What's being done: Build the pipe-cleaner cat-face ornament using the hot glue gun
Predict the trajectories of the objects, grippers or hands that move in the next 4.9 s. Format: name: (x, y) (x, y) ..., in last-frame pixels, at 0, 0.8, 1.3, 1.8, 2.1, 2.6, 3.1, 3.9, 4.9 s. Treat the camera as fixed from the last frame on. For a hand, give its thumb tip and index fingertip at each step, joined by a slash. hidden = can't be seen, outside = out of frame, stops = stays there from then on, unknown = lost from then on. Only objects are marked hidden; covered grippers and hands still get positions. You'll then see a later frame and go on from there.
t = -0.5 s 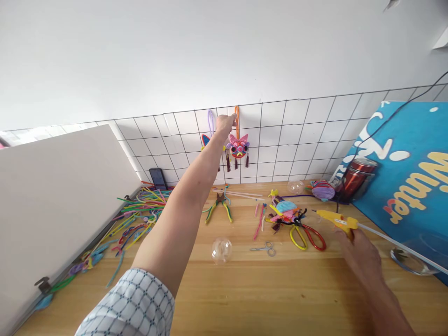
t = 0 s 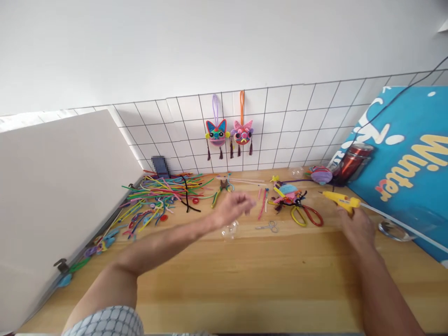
yellow hot glue gun: (344, 202) (342, 206) (330, 208) stops
orange and blue cat-face ornament with yellow loop: (288, 194) (288, 194) (288, 194) (288, 177) (297, 162) (258, 192) (250, 194) (254, 176) (250, 180)
short black pipe cleaner: hidden hidden hidden hidden hidden hidden (251, 191) (263, 180) (253, 195)
left hand: (257, 202)/(248, 210) (248, 296)/(238, 290) (251, 301)/(246, 301) (251, 303)/(246, 302) (249, 300)/(242, 300) (242, 196)/(233, 191) (215, 184)/(212, 192) (192, 196)/(185, 201) (230, 192)/(228, 198)
right hand: (337, 204)/(339, 206) (336, 212)/(348, 211) (296, 208)/(297, 197) (289, 153)/(294, 160) (290, 134)/(294, 138) (248, 166)/(253, 172) (242, 170)/(248, 175) (250, 147)/(256, 154) (250, 151)/(253, 157)

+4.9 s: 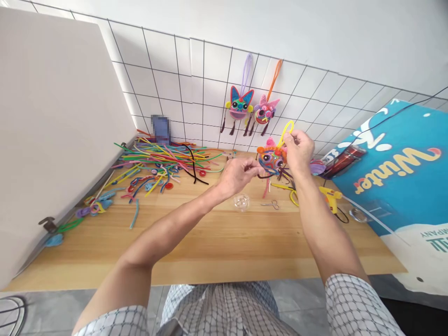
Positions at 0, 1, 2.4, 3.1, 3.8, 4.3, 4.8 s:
orange and blue cat-face ornament with yellow loop: (272, 161) (288, 150) (279, 203) (265, 182) (251, 164) stops
short black pipe cleaner: (269, 175) (266, 215) stops
left hand: (264, 169)/(260, 174) (232, 154)/(231, 142) (220, 211)/(223, 194) (262, 195)/(267, 171) (254, 166)/(251, 166) (257, 176)/(253, 166) (258, 174)/(249, 163)
right hand: (284, 132)/(284, 138) (303, 117)/(306, 126) (296, 203)/(296, 191) (269, 171)/(274, 177) (260, 170)/(262, 170) stops

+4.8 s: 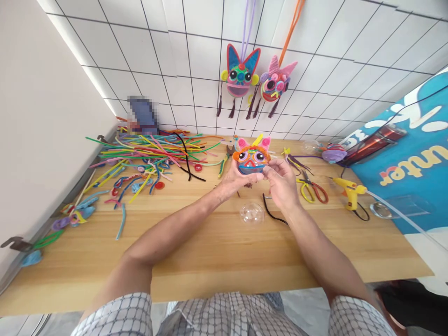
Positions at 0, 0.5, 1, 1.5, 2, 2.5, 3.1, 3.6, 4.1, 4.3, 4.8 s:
yellow hot glue gun: (351, 191) (351, 191) (353, 191) (348, 176) (299, 168) (293, 171) stops
orange and blue cat-face ornament with yellow loop: (252, 159) (250, 163) (253, 167) (250, 163) (251, 164) (255, 166) stops
left hand: (265, 175)/(252, 157) (257, 168)/(250, 158) (259, 171)/(252, 162) (258, 169)/(248, 161) (257, 169)/(250, 161) (258, 169)/(252, 160) (260, 170)/(253, 165) stops
right hand: (263, 167)/(269, 165) (263, 170)/(269, 170) (352, 200)/(364, 202) (334, 179)/(335, 178) (284, 175)/(294, 177) (281, 178)/(285, 178) (281, 180)/(285, 182) (281, 181)/(285, 183) (283, 181)/(287, 183) (282, 181)/(286, 182) (282, 182)/(287, 187)

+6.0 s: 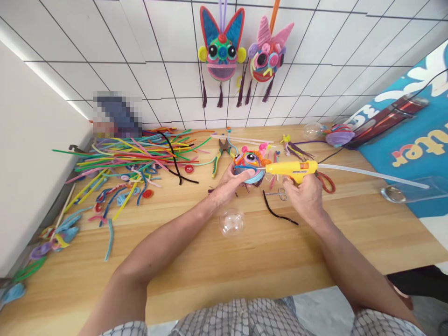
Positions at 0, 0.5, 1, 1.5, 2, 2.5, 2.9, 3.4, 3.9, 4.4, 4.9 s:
yellow hot glue gun: (294, 170) (346, 154) (352, 179) stops
orange and blue cat-face ornament with yellow loop: (250, 167) (247, 164) (247, 164) (249, 164) (251, 167) (254, 170) (254, 170) (249, 168) (244, 167) (242, 166) (239, 165)
left hand: (256, 170)/(249, 162) (254, 168)/(245, 156) (255, 169)/(246, 156) (257, 172)/(246, 155) (260, 176)/(250, 160) (249, 162)/(248, 162) (250, 165)/(250, 163) (258, 173)/(246, 162) (255, 171)/(242, 159) (250, 168)/(239, 159) (247, 167)/(236, 158)
right hand: (285, 178)/(290, 182) (330, 163)/(334, 161) (340, 185)/(353, 184) (259, 170)/(265, 154) (259, 171)/(266, 157) (264, 169)/(270, 157) (263, 171)/(267, 157) (257, 173)/(264, 160) (259, 172)/(260, 159) (265, 169)/(259, 161) (275, 162)/(277, 159)

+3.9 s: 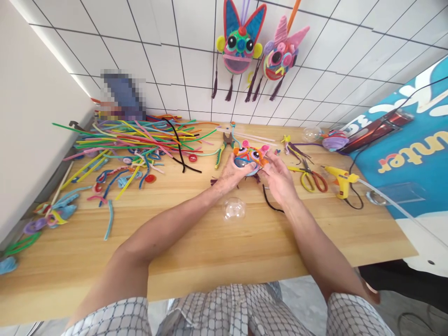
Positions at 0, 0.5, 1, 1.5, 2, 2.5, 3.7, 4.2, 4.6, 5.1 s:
left hand: (260, 163)/(246, 152) (254, 161)/(244, 152) (251, 160)/(240, 151) (249, 159)/(238, 151) (251, 159)/(239, 150) (251, 159)/(240, 150) (248, 153)/(241, 153) (248, 151)/(242, 151) (248, 152)/(244, 153) (250, 154)/(246, 153)
right hand: (263, 164)/(264, 154) (270, 162)/(263, 155) (279, 157)/(280, 154) (278, 159)/(274, 156) (274, 160)/(270, 162) (265, 164)/(268, 160) (244, 176)/(246, 155) (239, 183)/(256, 155) (241, 184)/(259, 156) (239, 182)/(253, 155)

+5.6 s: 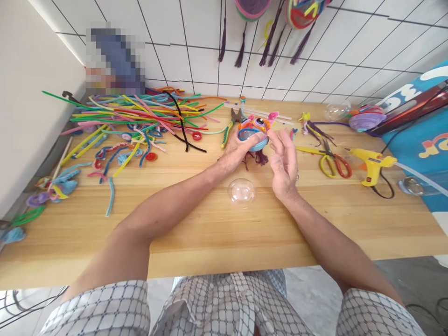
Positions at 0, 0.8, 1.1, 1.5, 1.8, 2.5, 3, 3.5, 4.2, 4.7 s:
orange and blue cat-face ornament with yellow loop: (254, 133) (254, 132) (253, 132) (258, 134) (259, 133) (261, 135) (264, 133) (265, 139) (266, 139) (271, 137)
right hand: (273, 158)/(278, 130) (253, 167)/(276, 129) (258, 163)/(272, 129) (282, 141)/(282, 138) (290, 137)/(284, 143) (273, 143)/(276, 144) (274, 142)/(277, 144) (272, 141)/(274, 151) (275, 140)/(278, 153) (282, 138)/(282, 148)

